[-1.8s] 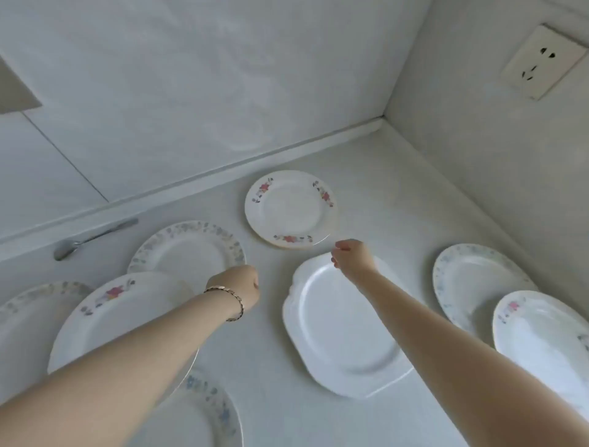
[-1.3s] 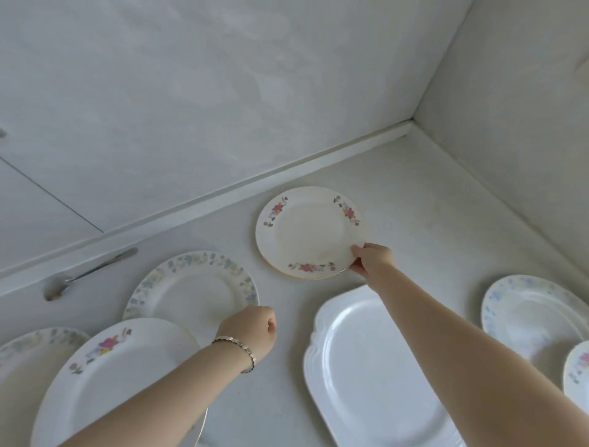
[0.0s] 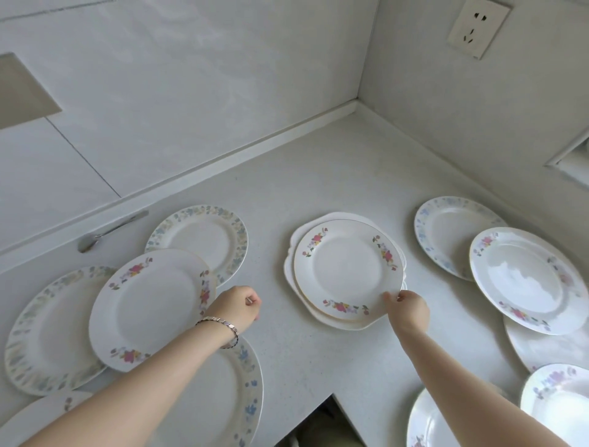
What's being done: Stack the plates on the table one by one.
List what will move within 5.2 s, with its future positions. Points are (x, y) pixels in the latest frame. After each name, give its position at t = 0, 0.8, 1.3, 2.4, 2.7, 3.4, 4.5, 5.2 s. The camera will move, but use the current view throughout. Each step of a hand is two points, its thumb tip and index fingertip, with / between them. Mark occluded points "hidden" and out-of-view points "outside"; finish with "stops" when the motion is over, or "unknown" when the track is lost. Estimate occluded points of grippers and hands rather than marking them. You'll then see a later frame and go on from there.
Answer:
white plate with pink flowers: (348, 269) (350, 274) (301, 317) (301, 317) (301, 317) hidden hidden hidden
white plate with pink flowers: (152, 309) (152, 309) (152, 309) (287, 253) (367, 275) (346, 283) (340, 278) hidden
plate with blue floral rim: (207, 396) (207, 396) (207, 396) (207, 396) (207, 396) (207, 396) (220, 373) (340, 268)
left hand: (252, 302)/(259, 310) (257, 303)/(263, 311) (204, 324)/(209, 332) (180, 358)/(181, 371) (222, 338)/(227, 349) (241, 318)/(246, 326) (198, 305)/(178, 320) (295, 261)/(298, 277)
right hand: (388, 295)/(392, 307) (379, 294)/(397, 294) (327, 305)/(331, 290) (335, 267)/(332, 270) (406, 299)/(404, 299) (389, 304)/(389, 313) (371, 299)/(367, 298) (429, 314)/(425, 315)

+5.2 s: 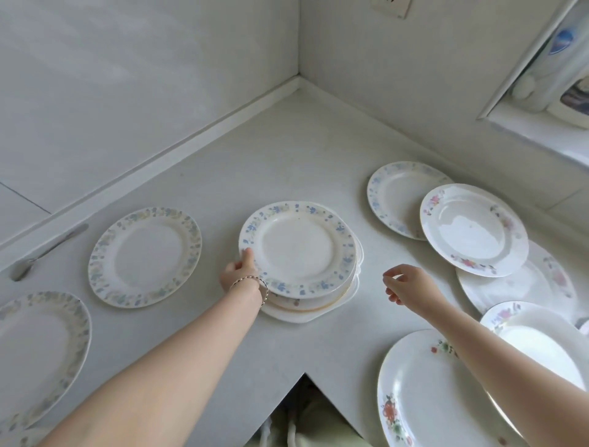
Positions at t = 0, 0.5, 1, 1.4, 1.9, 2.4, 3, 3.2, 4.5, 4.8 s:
plate with grey-green patterned rim: (145, 256) (145, 256) (145, 256) (150, 255) (173, 250) (300, 255) (303, 257) (303, 257) (352, 224) (352, 224)
left hand: (249, 250)/(254, 266) (269, 279)/(254, 283) (210, 280)/(206, 285) (138, 289)/(143, 287) (154, 288)/(146, 283) (261, 282)/(259, 272) (265, 280)/(253, 290) (266, 269)/(240, 265) outside outside
right hand: (386, 279)/(382, 280) (375, 282)/(372, 283) (324, 273)/(324, 275) (262, 268)/(262, 269) (317, 264)/(315, 264) (376, 270)/(374, 271) (370, 273)/(368, 273) (369, 272)/(366, 273) (74, 362)/(74, 364) (64, 360)/(69, 355)

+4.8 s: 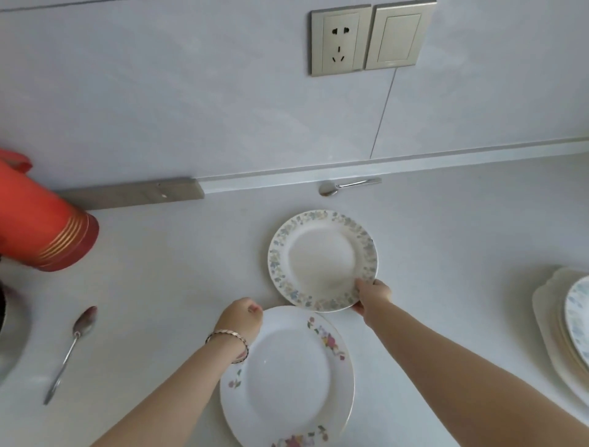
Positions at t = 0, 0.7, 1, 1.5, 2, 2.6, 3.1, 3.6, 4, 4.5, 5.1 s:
plate with grey-green patterned rim: (323, 260) (548, 316) outside outside outside outside outside outside outside outside hidden
white plate with pink flowers: (287, 380) (287, 380) (287, 380) (287, 380) (287, 380) (287, 380) (286, 383) (336, 356) outside outside outside
left hand: (254, 309)/(260, 318) (400, 319)/(406, 327) (488, 339)/(498, 350) (500, 339)/(519, 354) (486, 333)/(504, 347) (379, 326)/(394, 338) (250, 318)/(247, 334) (303, 284)/(299, 305) (477, 281)/(497, 312) (578, 302)/outside outside/(553, 308)
right hand: (354, 282)/(352, 280) outside outside outside outside (506, 345)/(491, 336) (370, 333)/(365, 330) (455, 359)/(445, 350) outside outside outside

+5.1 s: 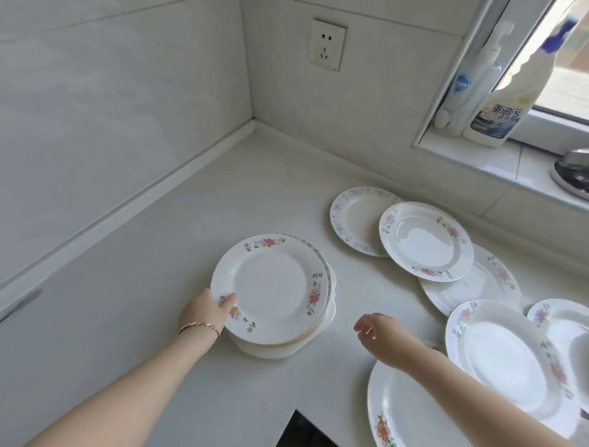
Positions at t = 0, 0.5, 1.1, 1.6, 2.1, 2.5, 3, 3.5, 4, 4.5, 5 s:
white plate with pink flowers: (426, 241) (426, 241) (427, 242) (344, 240) (287, 285) (275, 286) (276, 287) (276, 287) hidden hidden hidden
plate with blue floral rim: (363, 219) (363, 219) (363, 219) (363, 219) (363, 219) (363, 219) (374, 221) (354, 232) (284, 287) (272, 284) (272, 285)
left hand: (232, 293)/(214, 306) (281, 265)/(274, 270) (313, 251)/(314, 262) (255, 262)/(254, 271) (206, 294)/(214, 301) (201, 295)/(208, 298) (195, 303)/(199, 305) (190, 320)/(196, 323) (183, 334)/(190, 338) (187, 324)/(195, 323) (333, 306)/(335, 314)
right hand: (361, 327)/(352, 324) (400, 299)/(395, 292) (438, 276)/(437, 275) (393, 261)/(390, 254) (332, 299)/(327, 289) (320, 297)/(326, 289) (371, 240)/(368, 246) (376, 265)/(378, 254) (324, 319)/(319, 301) (314, 312)/(327, 290) (431, 344)/(424, 343)

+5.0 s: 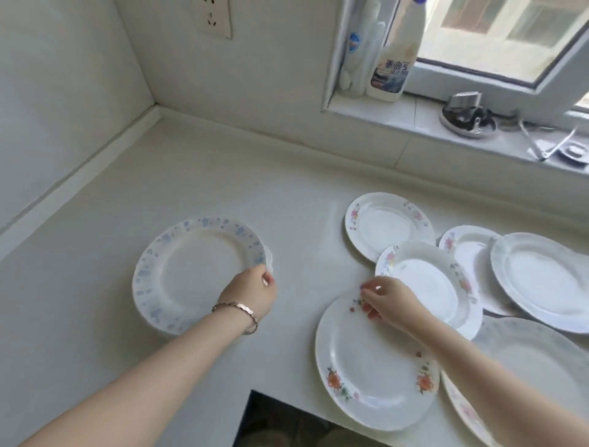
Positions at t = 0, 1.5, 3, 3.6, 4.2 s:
white plate with pink flowers: (429, 288) (220, 250) (207, 272) stops
white plate with orange flowers: (377, 361) (377, 361) (377, 361) (377, 361) (350, 328)
left hand: (269, 280)/(271, 287) (183, 295)/(188, 286) (154, 296)/(137, 292) (326, 317)/(310, 305) (299, 304)/(301, 318)
right hand: (363, 291)/(358, 292) (347, 287)/(342, 291) (321, 300)/(317, 304) (399, 298)/(394, 300) (436, 302)/(428, 304)

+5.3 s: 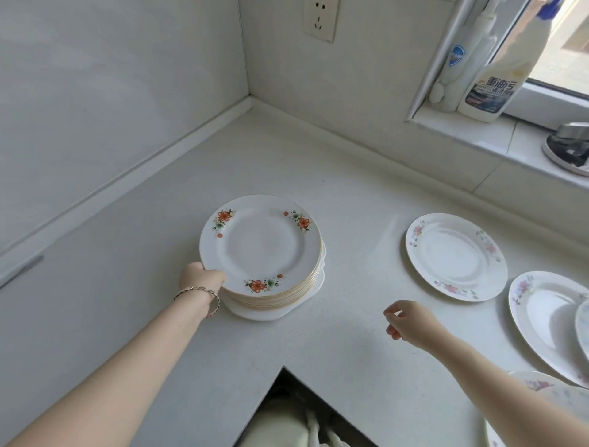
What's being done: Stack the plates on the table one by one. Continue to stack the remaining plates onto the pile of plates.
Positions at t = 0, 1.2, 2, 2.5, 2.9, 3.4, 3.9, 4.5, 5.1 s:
white plate with orange flowers: (260, 245) (246, 251) (246, 251) (246, 251) hidden hidden hidden hidden hidden
white plate with pink flowers: (456, 257) (456, 257) (457, 252) (309, 219) (265, 249) (265, 245) (259, 244) hidden hidden
plate with blue floral rim: (563, 403) (563, 403) (563, 403) (563, 403) (563, 403) (563, 403) (563, 403) (563, 403) outside
left hand: (219, 282)/(220, 280) (383, 263)/(383, 265) (349, 287)/(350, 292) (246, 316)/(244, 329) (188, 322)/(191, 331) (186, 314)/(194, 318) (274, 330)/(273, 342) (533, 395)/(521, 387) (542, 394)/(557, 418)
right hand: (390, 314)/(382, 316) (453, 317)/(446, 319) (483, 287)/(486, 281) (356, 253)/(362, 247) (302, 273)/(305, 271) (303, 263)/(309, 286) (362, 313)/(363, 323) outside outside

